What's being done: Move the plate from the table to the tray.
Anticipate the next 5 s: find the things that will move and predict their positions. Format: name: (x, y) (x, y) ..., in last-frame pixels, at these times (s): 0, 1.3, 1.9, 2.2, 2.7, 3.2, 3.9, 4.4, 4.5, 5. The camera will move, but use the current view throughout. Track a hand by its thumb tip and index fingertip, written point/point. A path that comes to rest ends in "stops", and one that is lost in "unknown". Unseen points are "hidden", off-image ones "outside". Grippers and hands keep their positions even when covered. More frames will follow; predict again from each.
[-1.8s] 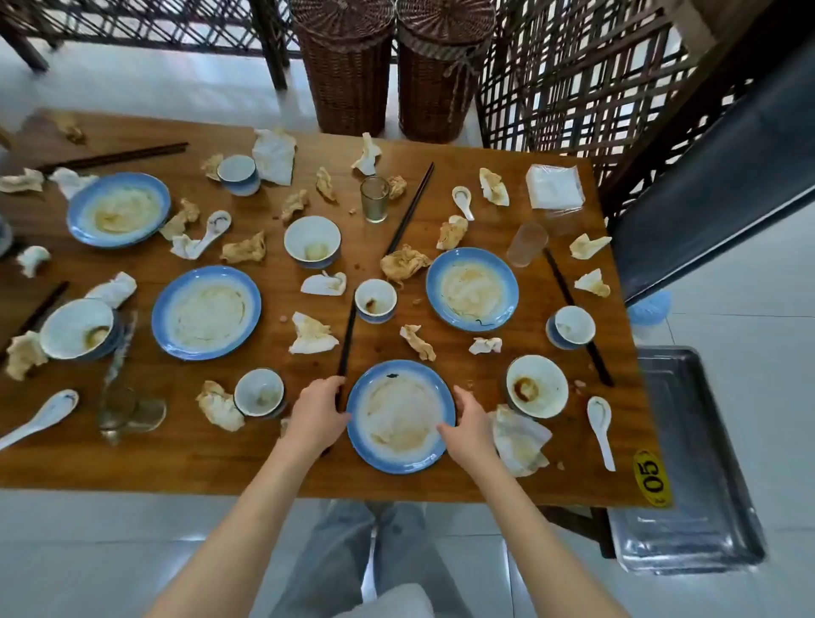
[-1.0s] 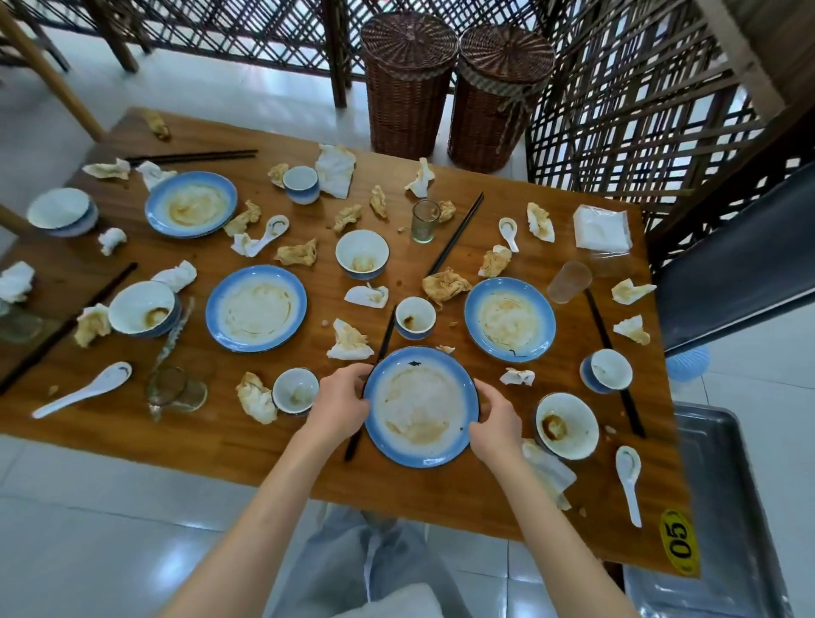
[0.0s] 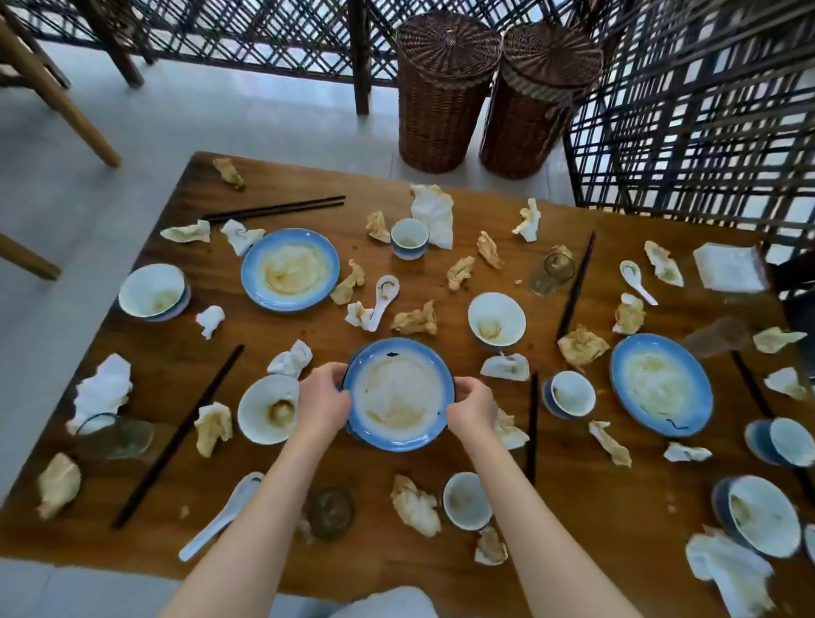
blue-rimmed plate: (399, 394) (379, 366) (299, 292) (296, 272) (297, 270) (297, 271) (415, 336) (643, 475) (669, 474) (689, 401)
left hand: (351, 388)/(347, 364) (325, 377)/(322, 346) (246, 291)/(249, 261) (246, 273)/(252, 247) (250, 270)/(254, 243) (256, 277)/(252, 249) (363, 332)/(352, 289) (574, 464)/(554, 416) (603, 463)/(578, 413) (640, 389)/(614, 350)
right hand: (449, 403)/(454, 379) (426, 381)/(440, 346) (344, 320)/(360, 292) (336, 294)/(354, 281) (339, 291)/(353, 278) (335, 290)/(351, 271) (472, 361)/(484, 336) (720, 510)/(721, 476) (743, 508)/(745, 476) (740, 421)/(744, 402)

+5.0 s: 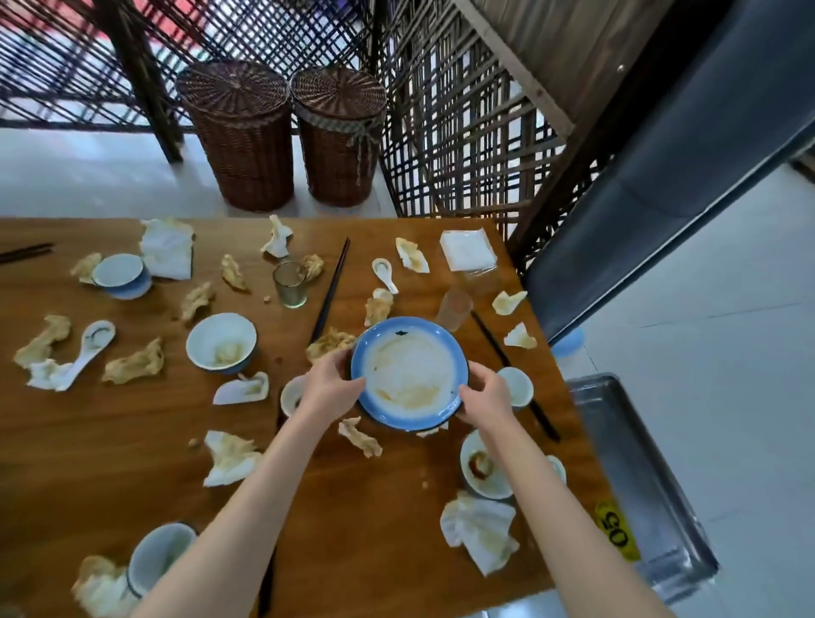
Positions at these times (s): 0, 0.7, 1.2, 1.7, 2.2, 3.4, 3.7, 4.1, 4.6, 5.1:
blue-rimmed plate: (409, 373) (411, 366) (412, 365) (412, 366) (418, 356) (644, 407) (604, 417) (572, 421) stops
left hand: (366, 374)/(346, 343) (373, 374)/(353, 348) (374, 375)/(351, 347) (377, 380)/(353, 351) (383, 370)/(354, 337) (622, 427)/(593, 400) (585, 436)/(560, 411) (554, 438)/(531, 417) (551, 437)/(534, 420) (602, 432)/(576, 405)
right hand: (452, 379)/(453, 362) (449, 372)/(453, 352) (457, 371)/(461, 350) (455, 368)/(460, 349) (463, 361)/(465, 331) (684, 416)/(667, 387) (639, 422)/(623, 397) (602, 425)/(589, 403) (592, 425)/(581, 402) (622, 422)/(629, 394)

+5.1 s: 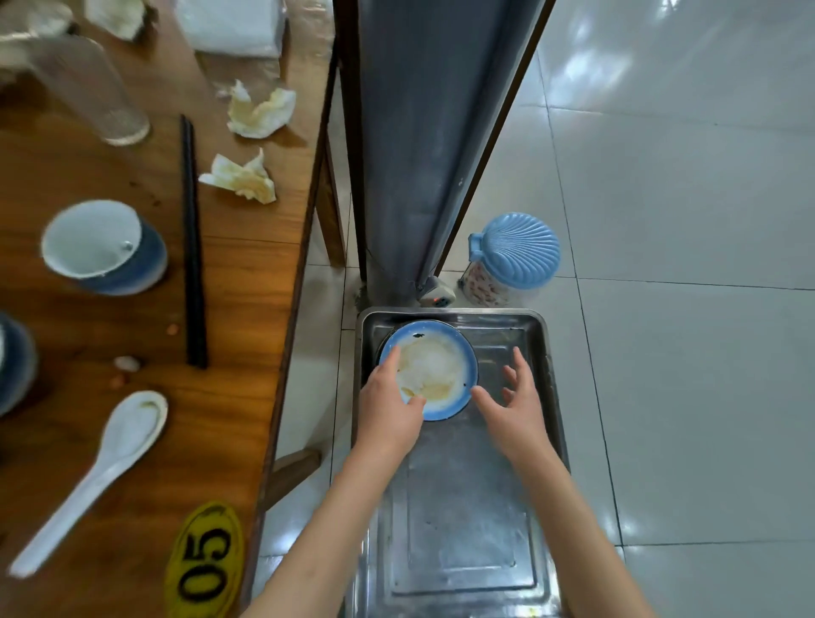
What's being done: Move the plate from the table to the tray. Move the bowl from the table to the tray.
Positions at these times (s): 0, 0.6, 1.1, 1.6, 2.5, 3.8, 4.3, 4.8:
blue and white bowl: (13, 364) (13, 364) (13, 364) (13, 364) (1, 373) outside outside outside
left hand: (419, 394)/(397, 341) outside/(261, 468) unknown
right hand: (469, 385)/(512, 345) outside/(515, 511) unknown

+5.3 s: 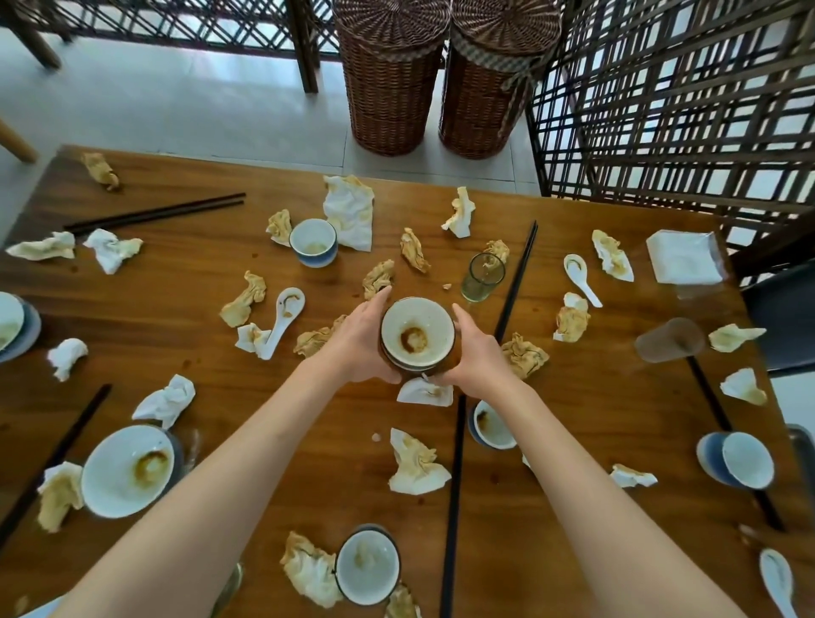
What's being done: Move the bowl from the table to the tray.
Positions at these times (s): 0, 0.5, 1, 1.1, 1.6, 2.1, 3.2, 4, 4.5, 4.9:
blue and white bowl: (418, 333) (417, 333) (353, 333) (316, 340) (137, 431) (121, 460) (119, 440) outside outside outside
blue and white bowl: (416, 368) (417, 371) (355, 379) (317, 387) (129, 484) (114, 510) hidden outside outside outside
blue and white bowl: (131, 471) (131, 471) (131, 471) (131, 471) (131, 471) hidden hidden outside outside outside
left hand: (400, 380)/(391, 285) (409, 379)/(395, 306) (342, 390)/(329, 303) (304, 404)/(294, 310) (108, 493)/(126, 381) (104, 519)/(115, 418) (109, 502)/(109, 414) outside outside outside
right hand: (424, 378)/(454, 301) (418, 377)/(432, 317) (358, 389)/(377, 308) (320, 400)/(343, 318) (123, 495)/(174, 408) (112, 522)/(161, 430) (124, 506)/(148, 408) outside outside outside/(1, 293)

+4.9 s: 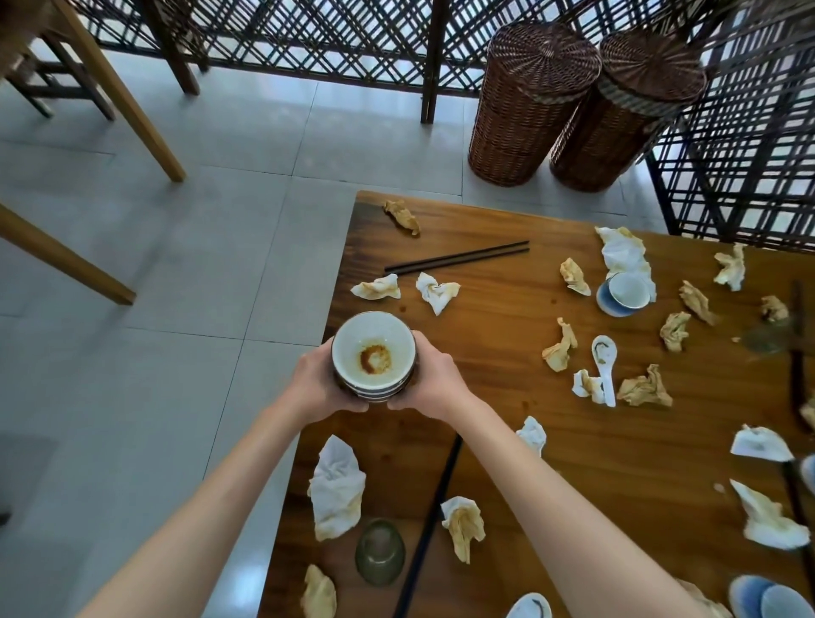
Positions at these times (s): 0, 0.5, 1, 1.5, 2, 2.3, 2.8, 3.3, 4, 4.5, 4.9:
blue and white bowl: (373, 350) (374, 353) (481, 344) outside outside outside outside outside outside outside outside
blue and white bowl: (373, 389) (371, 393) (466, 391) outside outside outside outside outside outside outside outside
blue and white bowl: (373, 395) (372, 399) (463, 403) outside outside outside outside outside outside outside outside
blue and white bowl: hidden (373, 404) (460, 410) outside outside outside outside outside outside outside outside
left hand: (372, 408)/(359, 346) (375, 411)/(360, 357) (463, 425)/(467, 350) outside outside outside outside outside outside outside outside
right hand: (386, 407)/(395, 336) (382, 410)/(397, 337) (470, 422)/(495, 351) outside outside outside outside outside outside outside outside

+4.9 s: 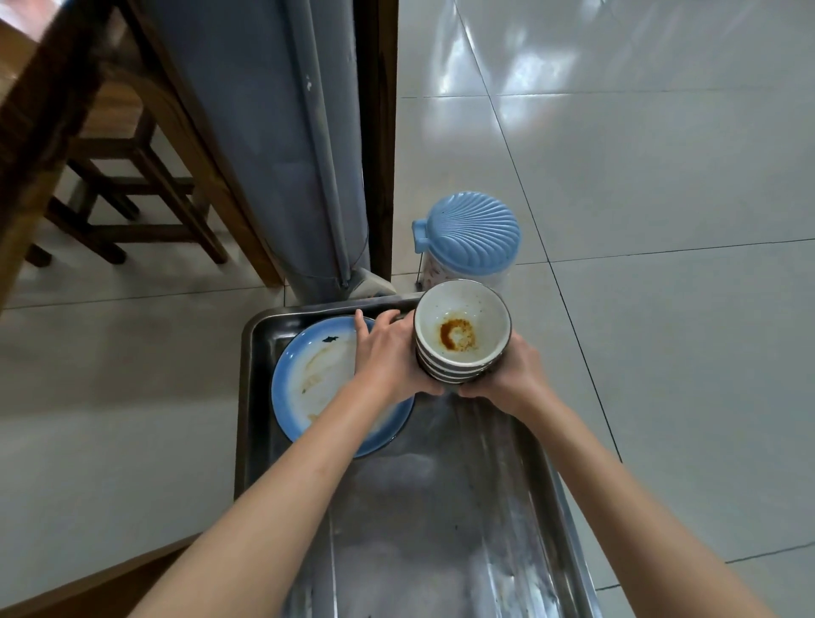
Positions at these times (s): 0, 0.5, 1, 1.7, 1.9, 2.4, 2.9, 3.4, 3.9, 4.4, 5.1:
blue and white bowl: (455, 368) (454, 367) (448, 343) stops
blue and white bowl: (451, 376) (450, 375) (442, 351) stops
blue and white bowl: (448, 381) (447, 380) (436, 357) stops
left hand: (448, 385)/(428, 313) (445, 387)/(422, 296) (434, 417)/(393, 293) unknown
right hand: (451, 390)/(473, 328) (454, 387)/(490, 304) (470, 419)/(542, 315) unknown

